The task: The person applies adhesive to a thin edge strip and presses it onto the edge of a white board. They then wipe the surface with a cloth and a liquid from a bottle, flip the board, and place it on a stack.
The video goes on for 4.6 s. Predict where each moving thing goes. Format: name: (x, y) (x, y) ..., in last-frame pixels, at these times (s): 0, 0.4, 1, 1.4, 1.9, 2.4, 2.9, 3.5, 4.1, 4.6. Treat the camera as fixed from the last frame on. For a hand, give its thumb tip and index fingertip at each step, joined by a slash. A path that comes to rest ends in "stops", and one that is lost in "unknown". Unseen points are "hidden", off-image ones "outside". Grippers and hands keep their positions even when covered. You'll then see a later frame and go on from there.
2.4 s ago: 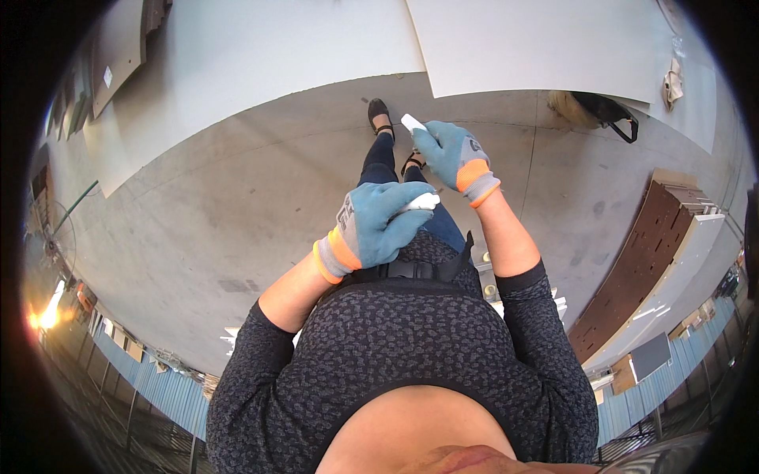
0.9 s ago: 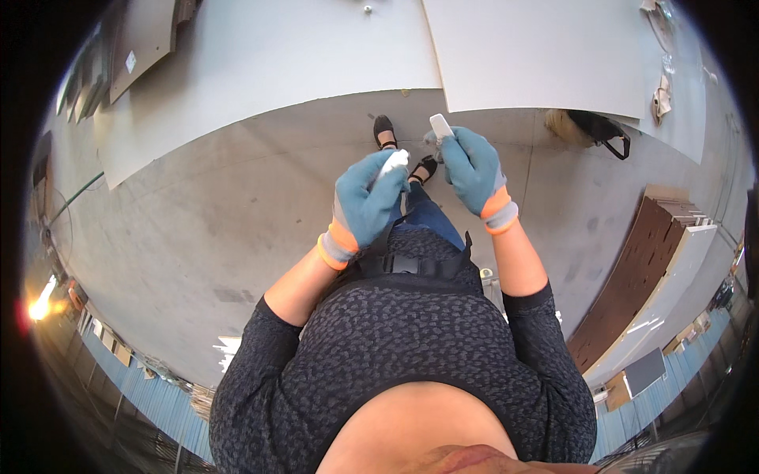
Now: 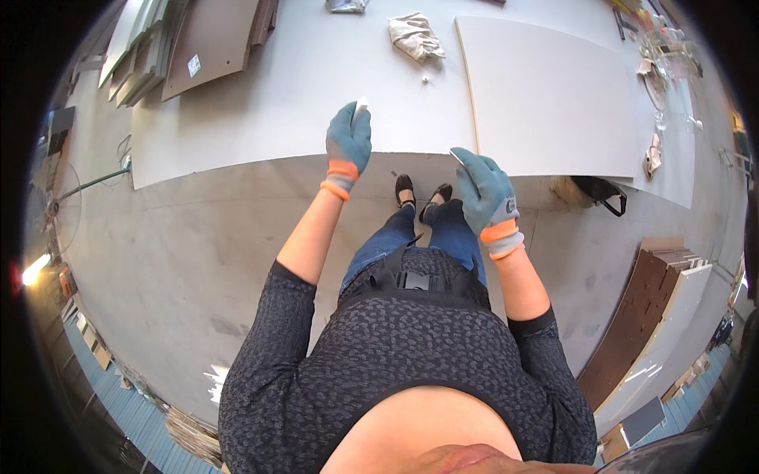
small white adhesive tube: (361, 110) (370, 66) (359, 67) stops
white plastic spatula: (464, 168) (456, 117) (465, 58) (421, 43) (351, 30) (359, 36) (341, 49) (369, 85) (385, 108) (418, 112)
small gray-white rag: (346, 5) (346, 5) outside (403, 14) (369, 30) (358, 33) (351, 26) (346, 45) (364, 102) (419, 144)
left hand: (365, 111)/(363, 107) (372, 67)/(360, 66) outside (399, 22)/(395, 7) (367, 30)/(376, 28) (357, 43)/(364, 33) (334, 22)/(360, 27) (344, 47)/(361, 53) (366, 98)/(372, 104) (417, 156)/(418, 134)
right hand: (462, 172)/(457, 152) (460, 130)/(453, 112) (463, 61)/(447, 67) (399, 42)/(385, 58) (360, 49)/(350, 65) (365, 51)/(355, 70) (353, 62)/(337, 81) (339, 87)/(340, 94) (394, 121)/(397, 114) (420, 155)/(425, 144)

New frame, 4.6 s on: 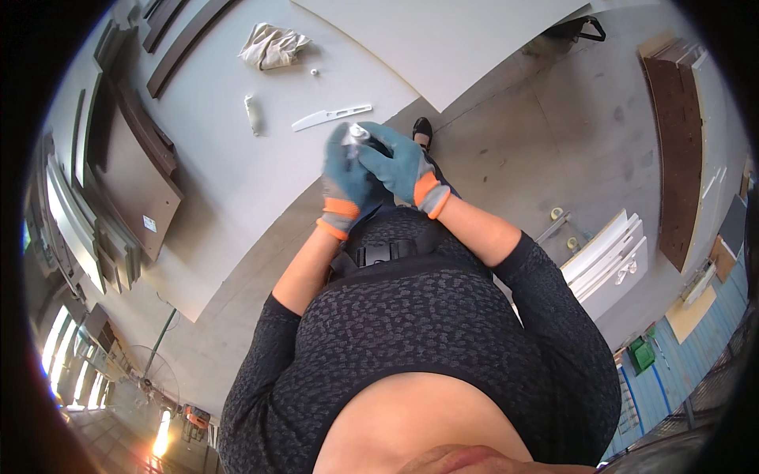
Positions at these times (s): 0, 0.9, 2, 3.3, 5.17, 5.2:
small gray-white rag: (356, 135) (442, 122) (464, 121) (296, 160) (241, 119) (243, 116)
left hand: (363, 146)/(348, 126) (407, 78)/(399, 70) (407, 79)/(399, 72) (276, 129)/(284, 122) (244, 85)/(227, 95) (244, 86)/(227, 96)
right hand: (364, 145)/(361, 130) (438, 127)/(434, 117) (455, 124)/(454, 115) (328, 168)/(323, 139) (319, 119)/(324, 113) (317, 119)/(322, 113)

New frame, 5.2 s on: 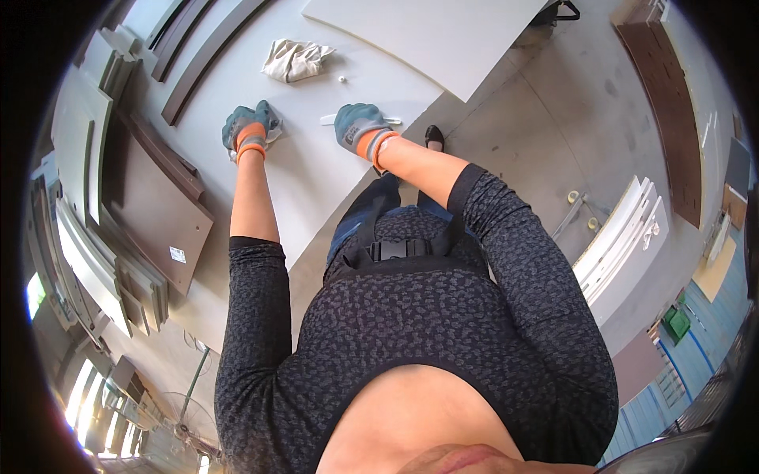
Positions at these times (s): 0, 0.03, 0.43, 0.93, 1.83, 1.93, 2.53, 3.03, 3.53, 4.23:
small white adhesive tube: hidden hidden hidden hidden (317, 92) (354, 108) (427, 187) (416, 193) (408, 195) (405, 204)
white plastic spatula: (359, 120) (362, 119) (364, 123) (367, 127) (431, 100) (447, 100) (478, 160) (465, 190) (452, 191) (447, 201)
small gray-white rag: (270, 134) (272, 131) (276, 125) (238, 145) (236, 100) stops
left hand: (270, 101)/(251, 114) (269, 103)/(251, 115) (252, 107)/(235, 113) (277, 110)/(267, 129) (335, 101)/(322, 76) (370, 119)/(365, 85) (427, 189)/(433, 159) (415, 195)/(423, 173) (408, 199)/(415, 176) (407, 204)/(414, 186)
right hand: (350, 126)/(354, 122) (348, 127)/(352, 122) (366, 114)/(364, 108) (386, 137)/(380, 126) (443, 109)/(423, 93) (461, 109)/(438, 87) (505, 149)/(475, 125) (496, 172)/(462, 155) (489, 175)/(451, 154) (487, 181)/(445, 163)

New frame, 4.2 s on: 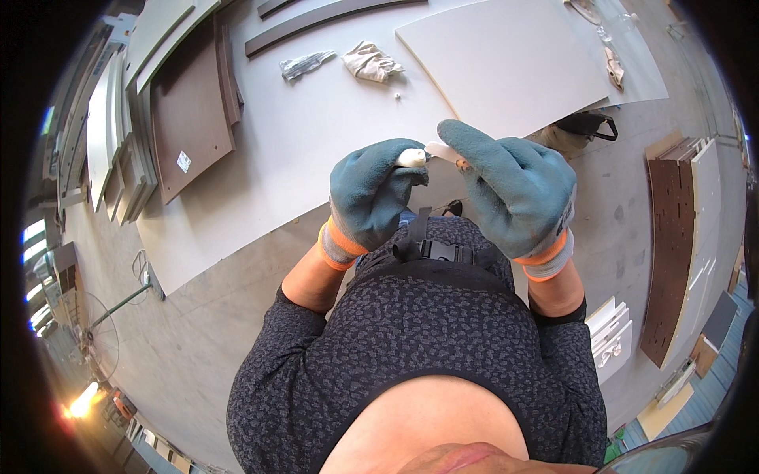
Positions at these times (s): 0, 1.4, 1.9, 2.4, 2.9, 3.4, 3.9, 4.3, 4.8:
small white adhesive tube: (410, 158) (411, 145) (370, 113) (358, 117) stops
white plastic spatula: (444, 152) (465, 150) (510, 156) (492, 172) (489, 170) stops
left hand: (409, 169)/(421, 152) (405, 151)/(418, 139) (374, 117)/(372, 113) (363, 119)/(359, 114) stops
right hand: (476, 164)/(451, 126) (487, 161)/(468, 125) (517, 171)/(510, 152) (503, 181)/(499, 165) unknown

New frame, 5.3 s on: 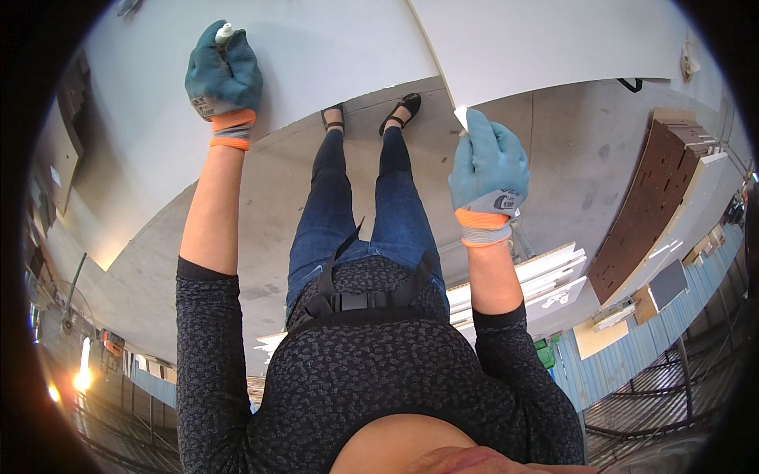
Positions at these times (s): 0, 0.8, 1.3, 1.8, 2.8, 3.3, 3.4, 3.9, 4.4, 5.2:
small white adhesive tube: (224, 34) (225, 33) (228, 32) (230, 32) (230, 34) (232, 31) (234, 33) (235, 30) (237, 29) (279, 177)
white plastic spatula: (461, 117) (488, 159) (482, 145) (463, 122) (468, 120) (463, 130) (465, 144) (469, 127) (432, 169) (283, 229)
left hand: (240, 31)/(226, 25) (241, 30)/(227, 23) (241, 29)/(227, 24) (245, 30)/(230, 24) (244, 30)/(231, 24) (247, 30)/(231, 22) (247, 31)/(232, 23) (249, 28)/(235, 18) (252, 32)/(244, 22) (285, 192)/(280, 164)
right hand: (468, 136)/(473, 112) (489, 173)/(494, 159) (485, 163)/(492, 141) (461, 141)/(473, 117) (470, 139)/(477, 116) (466, 147)/(472, 125) (468, 159)/(473, 140) (468, 139)/(477, 115) (442, 164)/(426, 140) (325, 233)/(298, 207)

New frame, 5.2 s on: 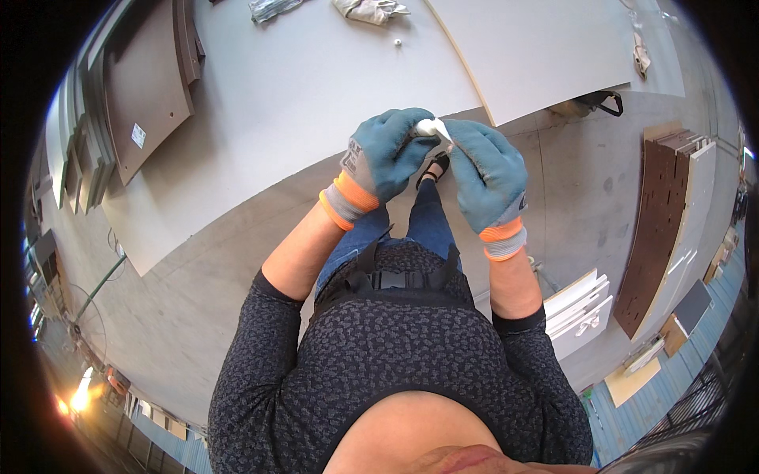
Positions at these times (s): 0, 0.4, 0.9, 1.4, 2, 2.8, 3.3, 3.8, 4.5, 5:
small white adhesive tube: (425, 128) (414, 127) (412, 89) (301, 44) (285, 22) (261, 39) (319, 50) (339, 46) (327, 70) (336, 70)
white plastic spatula: (445, 133) (450, 118) (454, 93) (354, 14) (324, 13) (294, 14) stops
small white tube cap: (397, 43) (397, 43) (397, 43) (397, 43) (397, 43) (390, 39) (385, 36) (346, 43) (336, 66) (342, 68)
left hand: (425, 138)/(428, 119) (416, 140)/(419, 118) (420, 103)/(421, 82) (316, 46)/(306, 40) (289, 23)/(282, 14) (271, 37)/(261, 33) (322, 60)/(328, 48) (341, 57)/(349, 43) (331, 68)/(342, 91) (335, 78)/(325, 82)
right hand: (457, 147)/(451, 126) (462, 133)/(461, 110) (462, 99)/(446, 88) (372, 28)/(364, 12) (305, 27)/(305, 19) (357, 25)/(361, 13) (385, 40)/(383, 36) (348, 39)/(340, 29) (339, 64)/(333, 61) (341, 60)/(341, 72)

